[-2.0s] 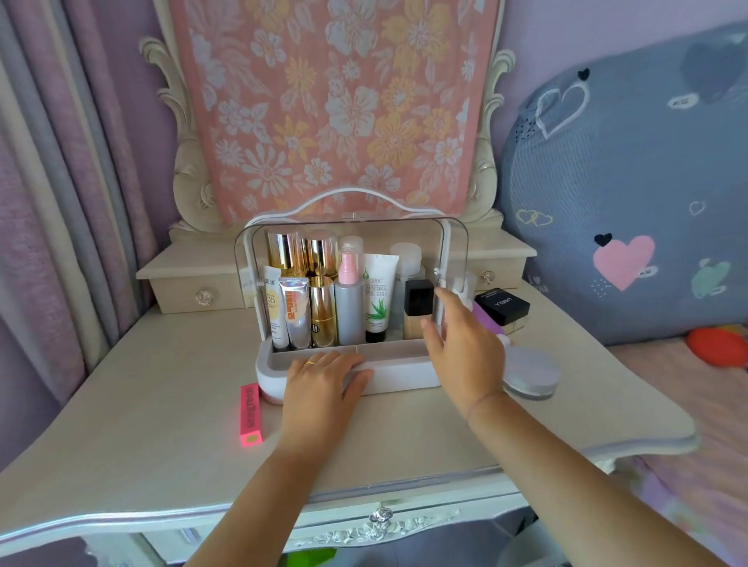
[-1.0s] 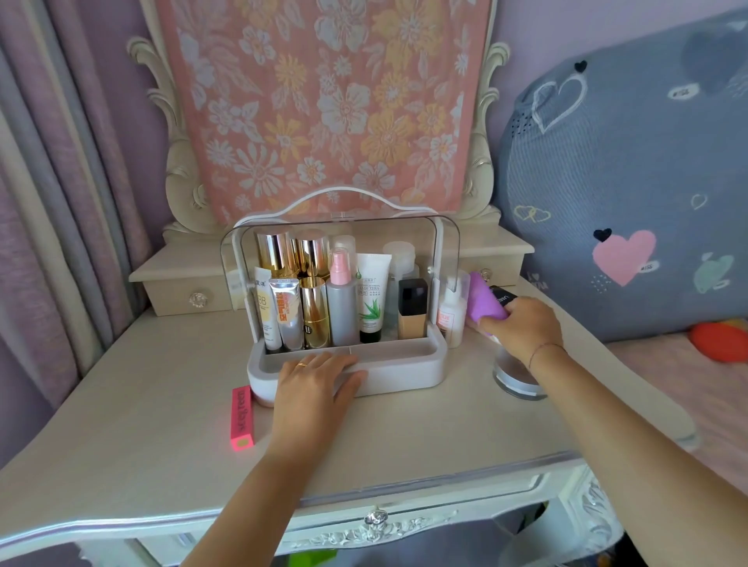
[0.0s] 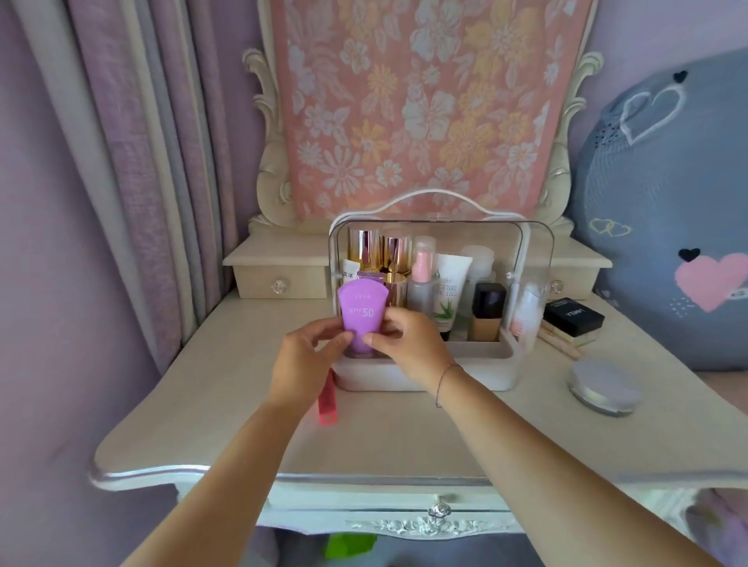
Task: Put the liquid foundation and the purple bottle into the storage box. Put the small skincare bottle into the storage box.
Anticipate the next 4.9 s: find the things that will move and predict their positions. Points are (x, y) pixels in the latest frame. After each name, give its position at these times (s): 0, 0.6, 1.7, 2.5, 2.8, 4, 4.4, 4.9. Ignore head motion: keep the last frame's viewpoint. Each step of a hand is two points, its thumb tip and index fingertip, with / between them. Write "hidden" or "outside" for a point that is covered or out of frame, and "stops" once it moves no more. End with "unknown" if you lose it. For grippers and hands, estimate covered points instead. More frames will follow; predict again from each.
small white and pink pump bottle: (527, 317) (527, 317) (537, 317) (401, 324) stops
left hand: (349, 335)/(354, 322) (334, 341)/(328, 329) (406, 366)/(416, 349) (352, 340)/(337, 322) (353, 341)/(341, 326) (361, 343)/(357, 330) (359, 341)/(357, 332) (357, 339)/(356, 325)
right hand: (364, 337)/(369, 325) (415, 338)/(414, 325) (517, 323)/(534, 294) (389, 331)/(400, 305) (391, 338)/(400, 316) (386, 337)/(402, 316) (393, 340)/(401, 314) (394, 343)/(400, 323)

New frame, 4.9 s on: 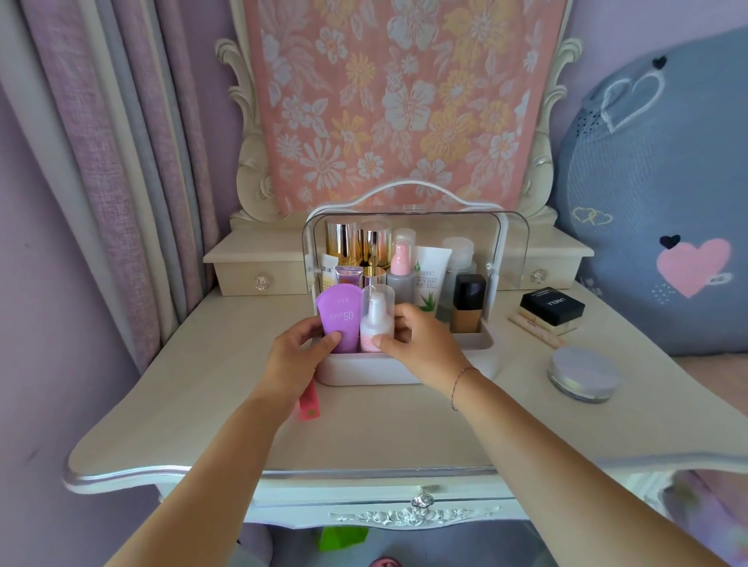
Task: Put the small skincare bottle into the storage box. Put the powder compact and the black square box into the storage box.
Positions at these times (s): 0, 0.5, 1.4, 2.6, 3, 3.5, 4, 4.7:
round gray powder compact: (583, 374) (583, 374) (583, 374) (451, 330) (438, 315) stops
left hand: (337, 334)/(337, 320) (335, 330)/(335, 317) (343, 333)/(325, 313) (455, 328)/(448, 307) (417, 363)/(428, 337) (413, 368)/(432, 346) stops
right hand: (374, 337)/(381, 316) (530, 308)/(530, 301) (550, 328)/(566, 312) (462, 327)/(458, 303) (444, 315)/(448, 286) (447, 310)/(445, 288) (439, 308)/(430, 284) (445, 301)/(433, 280)

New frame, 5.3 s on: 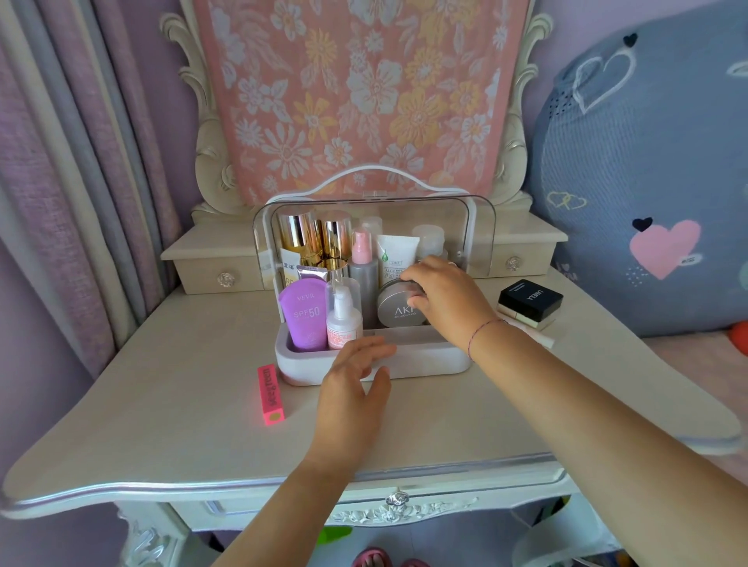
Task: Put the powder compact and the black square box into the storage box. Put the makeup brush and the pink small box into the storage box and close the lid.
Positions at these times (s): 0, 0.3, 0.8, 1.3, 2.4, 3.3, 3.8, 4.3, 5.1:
black square box: (529, 303) (529, 303) (529, 303) (529, 303) (459, 322) (439, 311) (436, 324) (422, 331) (422, 331)
slim beige makeup brush: (529, 332) (529, 332) (529, 332) (529, 332) (529, 332) (529, 332) (529, 332) (534, 306) (372, 285)
left hand: (380, 368)/(399, 346) (380, 367)/(399, 345) (380, 370)/(399, 346) (373, 363)/(391, 342) (447, 331)/(437, 301) (404, 332)/(408, 287) (395, 346)/(402, 314) (401, 362)/(409, 334) (274, 338)/(275, 318)
right hand: (417, 293)/(409, 285) (406, 294)/(404, 290) (413, 296)/(401, 294) (512, 309)/(515, 293) (466, 356)/(470, 294) (462, 328)/(450, 281) (471, 333)/(456, 308) (553, 309)/(551, 314) (377, 291)/(376, 291)

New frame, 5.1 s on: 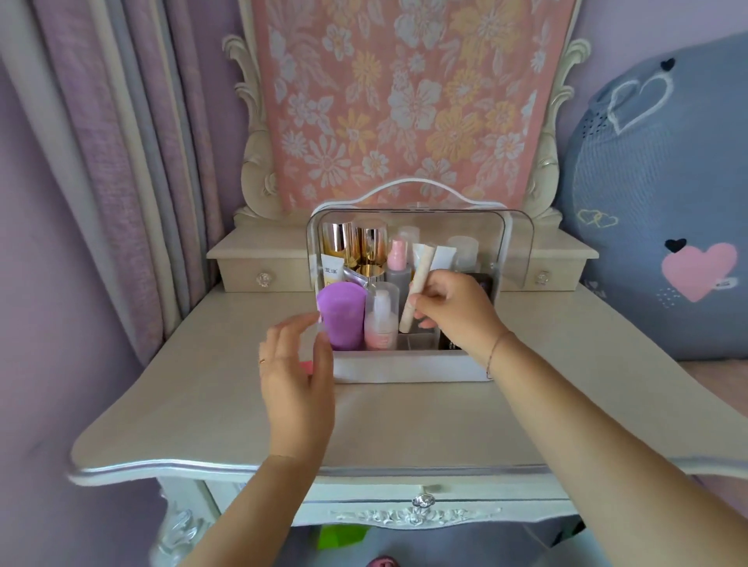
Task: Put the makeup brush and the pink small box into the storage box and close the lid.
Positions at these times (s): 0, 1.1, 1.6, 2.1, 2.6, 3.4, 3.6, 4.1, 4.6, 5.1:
slim beige makeup brush: (416, 289) (396, 312) stops
small pink rectangular box: (307, 368) (307, 368) (307, 376) (319, 396) (454, 296) (424, 329) stops
left hand: (319, 334)/(321, 315) (322, 343)/(331, 326) (340, 372)/(300, 342) (334, 405)/(323, 366) (350, 353)/(336, 326) (326, 355)/(311, 332) (326, 355)/(310, 332) (328, 339)/(305, 320) (305, 259)/(347, 261) (327, 328)/(329, 312)
right hand: (414, 296)/(412, 296) (403, 312)/(399, 304) (427, 304)/(426, 285) (354, 400)/(355, 388) (454, 297)/(451, 281) (418, 325)/(417, 313) (421, 325)/(417, 311) (476, 301)/(465, 286) (526, 258)/(514, 234) (494, 345)/(505, 314)

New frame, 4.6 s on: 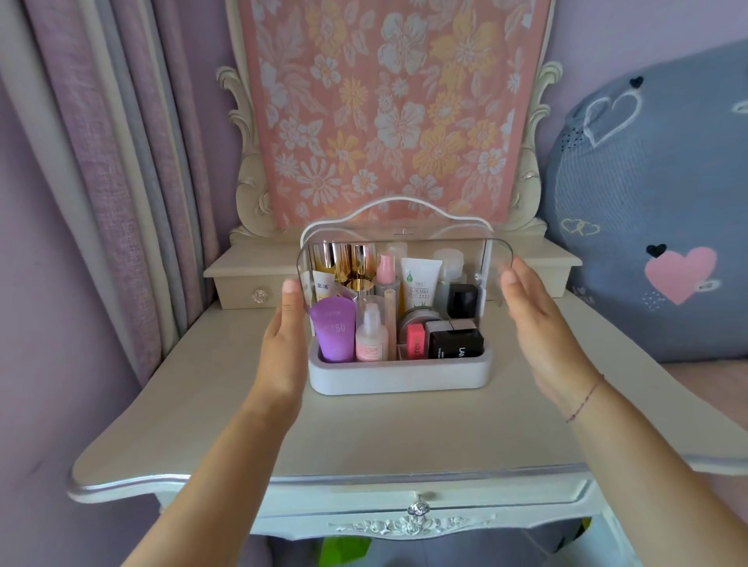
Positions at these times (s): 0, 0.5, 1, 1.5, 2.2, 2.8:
white storage box with clear lid: (400, 306) (399, 307) (398, 306) (372, 305) (261, 298) (250, 296)
left hand: (295, 277)/(335, 277) (320, 341)/(322, 326) (339, 363)/(320, 345) (311, 360)/(301, 331) (194, 353)/(184, 320) (185, 351)/(174, 322)
right hand: (503, 270)/(492, 247) (481, 352)/(491, 322) (463, 353)/(474, 323) (438, 353)/(445, 318) (320, 347)/(334, 311) (308, 345)/(321, 310)

